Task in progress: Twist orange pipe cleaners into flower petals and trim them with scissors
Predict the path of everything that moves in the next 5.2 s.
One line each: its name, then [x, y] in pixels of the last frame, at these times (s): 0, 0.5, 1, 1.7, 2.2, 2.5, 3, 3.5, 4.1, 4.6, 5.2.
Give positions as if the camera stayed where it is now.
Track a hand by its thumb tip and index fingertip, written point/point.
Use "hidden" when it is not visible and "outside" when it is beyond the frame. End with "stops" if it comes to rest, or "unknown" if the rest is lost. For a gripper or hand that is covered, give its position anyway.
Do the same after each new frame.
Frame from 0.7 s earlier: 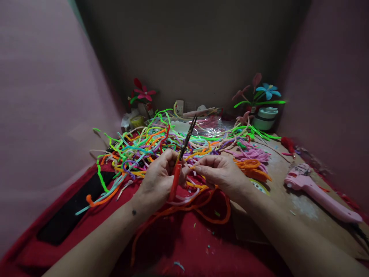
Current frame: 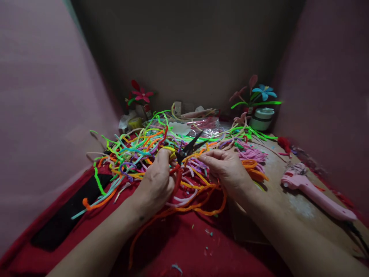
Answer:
scissors with red and yellow handles: [181, 156] [184, 160] [183, 161] [181, 162] [179, 156] [167, 147] [172, 149] [134, 132] [115, 126] [102, 124] [129, 130]
orange pipe cleaner: [224, 191] [225, 187] [225, 187] [224, 187] [224, 186] [222, 185] [221, 184] [214, 153] [196, 159] [191, 145] [193, 138]
left hand: [168, 173]/[174, 165] [172, 171]/[174, 171] [173, 170]/[174, 170] [167, 168]/[173, 170] [174, 170]/[173, 171] [186, 165]/[183, 162] [171, 164]/[169, 164] [155, 146]/[151, 144] [143, 141]/[137, 138] [131, 137]/[124, 136] [146, 145]/[141, 141]
right hand: [199, 156]/[201, 162] [205, 154]/[205, 158] [205, 154]/[206, 158] [204, 155]/[207, 160] [205, 153]/[203, 155] [201, 157]/[199, 161] [199, 163]/[200, 168] [212, 150]/[206, 146] [201, 161]/[197, 169] [215, 147]/[210, 144] [229, 134]/[227, 133]

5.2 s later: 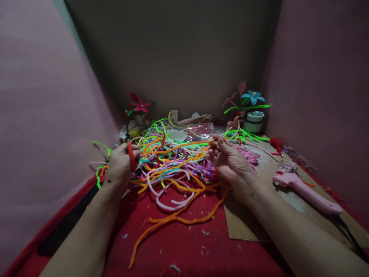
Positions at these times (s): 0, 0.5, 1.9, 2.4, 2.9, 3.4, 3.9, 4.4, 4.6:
scissors with red and yellow handles: [129, 140] [161, 165] [176, 166] [169, 156] [167, 155] [166, 156] [167, 158] [171, 160] [167, 159]
orange pipe cleaner: [187, 144] [210, 162] [217, 191] [214, 199] [211, 209] [209, 209] [207, 204] [204, 201] [205, 200]
left hand: [144, 152]/[140, 150] [161, 186]/[158, 185] [162, 174]/[165, 175] [175, 172]/[170, 171] [184, 172]/[181, 171] [183, 175]/[183, 172] [183, 175]/[178, 172] [187, 175]/[183, 172] [184, 175]/[179, 171]
right hand: [218, 138]/[217, 138] [218, 138]/[214, 136] [203, 160]/[201, 163] [199, 165]/[196, 168] [189, 177]/[187, 180] [186, 178]/[181, 180] [185, 174]/[186, 179] [187, 169]/[188, 173] [187, 169]/[190, 174]

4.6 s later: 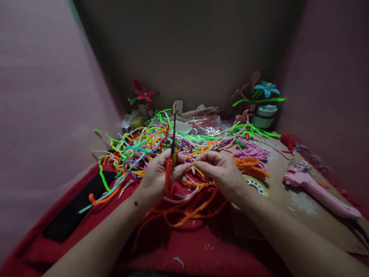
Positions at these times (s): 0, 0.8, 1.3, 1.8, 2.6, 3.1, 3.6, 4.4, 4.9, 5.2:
scissors with red and yellow handles: [172, 150] [183, 161] [183, 162] [184, 163] [185, 164] [186, 165] [186, 163] [172, 161] [177, 163] hidden
orange pipe cleaner: [213, 195] [212, 188] [214, 186] [214, 185] [214, 185] [214, 187] [215, 187] [222, 183] [224, 182] [218, 189]
left hand: [190, 168]/[185, 163] [179, 173]/[178, 172] [180, 173]/[179, 172] [184, 175]/[184, 174] [186, 177]/[185, 177] [187, 177]/[186, 179] [183, 177]/[184, 179] [162, 173]/[161, 175] [167, 166]/[165, 169] [194, 160]/[196, 146]
right hand: [194, 162]/[197, 167] [202, 152]/[200, 157] [205, 151]/[201, 154] [204, 151]/[202, 156] [204, 151]/[204, 156] [203, 151]/[207, 157] [204, 151]/[206, 157] [216, 143]/[220, 146] [213, 144]/[217, 149] [206, 150]/[207, 155]

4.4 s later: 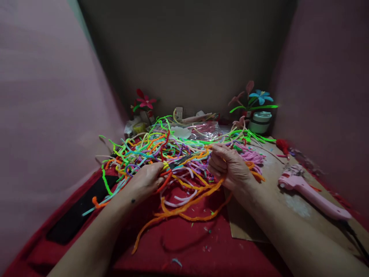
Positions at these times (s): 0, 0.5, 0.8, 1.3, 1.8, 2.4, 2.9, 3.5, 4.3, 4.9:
scissors with red and yellow handles: [172, 165] [176, 167] hidden hidden hidden [180, 172] stops
orange pipe cleaner: [218, 185] [220, 185] [214, 191] [210, 202] [218, 220] [214, 219] [212, 218] [210, 222] [205, 232] [176, 186]
left hand: [162, 177]/[162, 179] [167, 170]/[165, 173] [192, 164]/[195, 151] [195, 162]/[194, 165] [180, 153]/[178, 158] [177, 154]/[173, 156] [172, 155]/[169, 149] [176, 154]/[176, 161] [172, 155]/[164, 163] [127, 132]/[122, 139]
right hand: [213, 148]/[216, 151] [210, 149]/[213, 154] [204, 155]/[205, 159] [196, 163]/[197, 166] [185, 175]/[179, 185] [181, 181]/[173, 192] [178, 184]/[167, 191] [181, 179]/[183, 192] [171, 191]/[166, 201] [174, 191]/[167, 206]

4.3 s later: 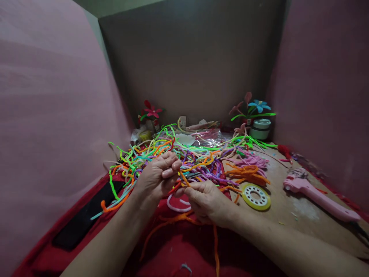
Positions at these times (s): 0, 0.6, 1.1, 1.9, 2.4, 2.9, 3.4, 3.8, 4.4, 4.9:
orange pipe cleaner: [215, 229] [185, 186] [181, 166] [172, 154] [171, 140] [193, 144] [201, 157] [202, 162] [201, 168] [200, 169]
left hand: [180, 156]/[174, 164] [140, 136]/[137, 142] [123, 133]/[120, 138] [141, 126]/[145, 127] [164, 136]/[166, 133] [165, 142]/[168, 140] [198, 159]/[202, 159] [202, 164]/[203, 166] [201, 167]/[201, 167] [201, 166]/[205, 162]
right hand: [181, 190]/[175, 202] [182, 191]/[176, 207] [196, 171]/[192, 179] [189, 179]/[182, 191] [192, 172]/[187, 192] [210, 160]/[198, 160] [206, 157]/[201, 161] [206, 158]/[207, 166] [198, 167]/[198, 179] [197, 169]/[196, 182]

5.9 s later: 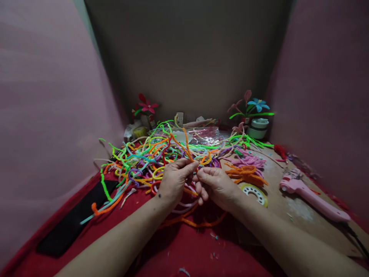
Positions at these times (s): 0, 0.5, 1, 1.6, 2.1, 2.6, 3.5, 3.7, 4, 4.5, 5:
left hand: [199, 163]/[197, 171] [195, 159]/[190, 167] [201, 165]/[195, 171] [199, 164]/[194, 172] [201, 167]/[200, 168] [198, 168]/[201, 171] [197, 174]/[190, 178] [197, 169]/[199, 167] [198, 171]/[198, 174] [200, 170]/[196, 175] [195, 163]/[193, 169]
right hand: [197, 171]/[195, 180] [195, 176]/[196, 182] [194, 177]/[195, 180] [195, 176]/[197, 180] [199, 173]/[201, 175] [200, 174]/[202, 178] [201, 178]/[200, 184] [202, 170]/[200, 176] [200, 175]/[201, 184] [200, 178]/[201, 187] [197, 175]/[196, 179]

